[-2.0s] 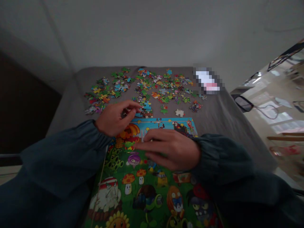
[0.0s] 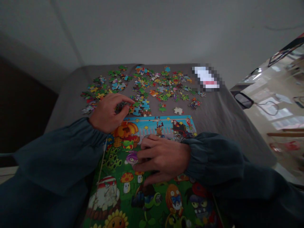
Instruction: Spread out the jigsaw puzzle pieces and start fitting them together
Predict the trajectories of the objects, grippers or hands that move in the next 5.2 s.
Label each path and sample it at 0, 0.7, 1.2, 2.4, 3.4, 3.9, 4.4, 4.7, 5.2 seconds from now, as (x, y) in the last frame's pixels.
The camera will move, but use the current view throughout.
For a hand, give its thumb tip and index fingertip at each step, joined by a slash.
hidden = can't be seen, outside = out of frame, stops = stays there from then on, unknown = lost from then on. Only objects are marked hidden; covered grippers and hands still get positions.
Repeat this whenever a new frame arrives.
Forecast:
left hand: (130, 105)/(134, 105) (130, 105)/(134, 105) (130, 105)/(134, 105) (117, 110)/(112, 104) (117, 102)/(122, 100) (108, 94)/(113, 95) (97, 91)/(104, 90) (76, 87)/(79, 84) (81, 90)/(89, 90)
right hand: (142, 188)/(136, 171) (142, 189)/(137, 172) (142, 189)/(133, 167) (172, 98)/(165, 92) (158, 112)/(152, 111) (180, 94)/(175, 88) (171, 99)/(169, 95) (171, 101)/(168, 98) (171, 102)/(168, 98)

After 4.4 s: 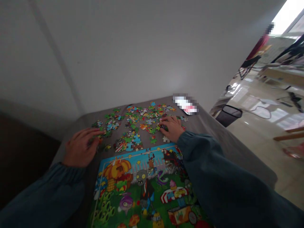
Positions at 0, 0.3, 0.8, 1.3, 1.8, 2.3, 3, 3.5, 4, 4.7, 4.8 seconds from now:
left hand: (96, 136)/(102, 133) (79, 136)/(81, 132) (83, 137)/(89, 134) (76, 141)/(85, 138) (97, 145)/(103, 142) (123, 164)/(128, 146) (126, 147)/(122, 134) (132, 157)/(131, 139) (131, 153)/(132, 138) (131, 160)/(135, 144) (131, 159)/(134, 144)
right hand: (161, 128)/(159, 125) (161, 130)/(159, 128) (161, 131)/(158, 128) (162, 131)/(158, 128) (162, 131)/(159, 128) (162, 131)/(159, 128) (161, 131)/(158, 127) (162, 131)/(159, 126) (139, 155)/(136, 144) (143, 149)/(139, 141) (143, 149)/(140, 141)

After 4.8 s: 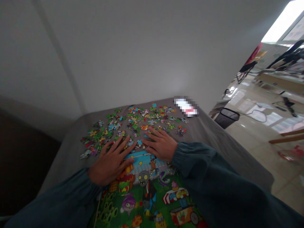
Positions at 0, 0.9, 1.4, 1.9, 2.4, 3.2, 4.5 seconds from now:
left hand: (133, 159)/(136, 144) (130, 136)/(128, 124) (133, 141)/(137, 136) (133, 136)/(138, 130) (131, 143)/(129, 136) (128, 145)/(127, 136) (131, 145)/(129, 138)
right hand: (145, 149)/(142, 141) (147, 147)/(145, 139) (147, 147)/(145, 140) (147, 147)/(145, 140) (147, 147)/(143, 140) (157, 142)/(150, 148) (152, 134)/(148, 133)

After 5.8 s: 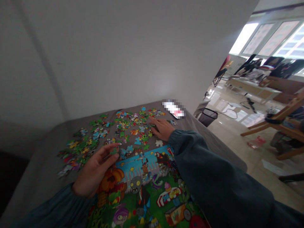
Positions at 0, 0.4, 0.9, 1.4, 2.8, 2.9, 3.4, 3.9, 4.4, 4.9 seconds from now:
green and dark puzzle piece: (114, 151) (114, 152) (115, 153) (116, 154) (114, 153) (113, 153) (123, 163) hidden hidden hidden
left hand: (121, 153)/(119, 146) (121, 153)/(119, 146) (122, 155)/(121, 147) (122, 158)/(122, 149) (120, 158)/(119, 149) (120, 158)/(119, 149) (126, 167)/(130, 159) (138, 191)/(148, 188) stops
right hand: (152, 129)/(148, 118) (154, 128)/(149, 125) (152, 128)/(149, 126) (154, 114)/(151, 112) (129, 144)/(129, 141) (130, 142)/(125, 139) (131, 140)/(129, 140) (120, 153)/(112, 144) (114, 162)/(112, 151) (116, 167)/(108, 154)

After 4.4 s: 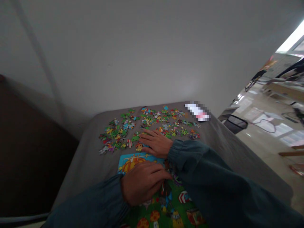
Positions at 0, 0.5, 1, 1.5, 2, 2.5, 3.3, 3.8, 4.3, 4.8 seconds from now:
green and dark puzzle piece: hidden hidden hidden (132, 134) (135, 134) (146, 141) (142, 138) (145, 141) stops
green and black puzzle piece: hidden hidden hidden (143, 124) (146, 130) (149, 138) stops
left hand: (164, 180)/(171, 180) (163, 178)/(170, 180) (163, 179)/(170, 180) (139, 137)/(136, 130) (140, 137)/(136, 131) (148, 141)/(148, 139) (148, 142)/(144, 136) (148, 141)/(144, 137) (148, 143)/(144, 135) (137, 134)/(143, 134)
right hand: (140, 150)/(137, 140) (141, 155)/(135, 142) (144, 141)/(142, 132) (147, 126)/(143, 121) (144, 132)/(142, 130) (148, 141)/(148, 136) (147, 143)/(145, 139) (147, 145)/(145, 138) (148, 143)/(146, 140) (147, 142)/(146, 139)

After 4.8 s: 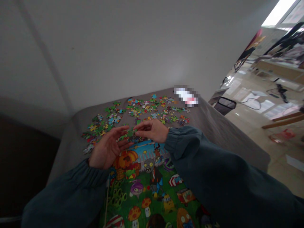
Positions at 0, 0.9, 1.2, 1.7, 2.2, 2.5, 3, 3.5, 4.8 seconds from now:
green and dark puzzle piece: (130, 133) (131, 134) (135, 164) (148, 175) (161, 210) (160, 211) (151, 220) (155, 211) (144, 153)
green and black puzzle piece: (134, 132) (134, 133) (139, 129) (148, 128) (144, 132) (144, 133) (144, 132) (144, 133) (145, 129)
left hand: (119, 128)/(126, 128) (133, 137)/(130, 129) (140, 168)/(137, 156) (151, 178)/(150, 183) (163, 208)/(162, 223) (162, 211)/(162, 221) (149, 214)/(156, 226) (152, 210)/(151, 211) (147, 158)/(148, 149)
right hand: (133, 135)/(132, 131) (133, 136)/(129, 133) (138, 131)/(136, 129) (146, 130)/(143, 127) (144, 135)/(141, 131) (144, 136)/(141, 132) (144, 135)/(141, 131) (145, 136)/(141, 133) (144, 131)/(141, 128)

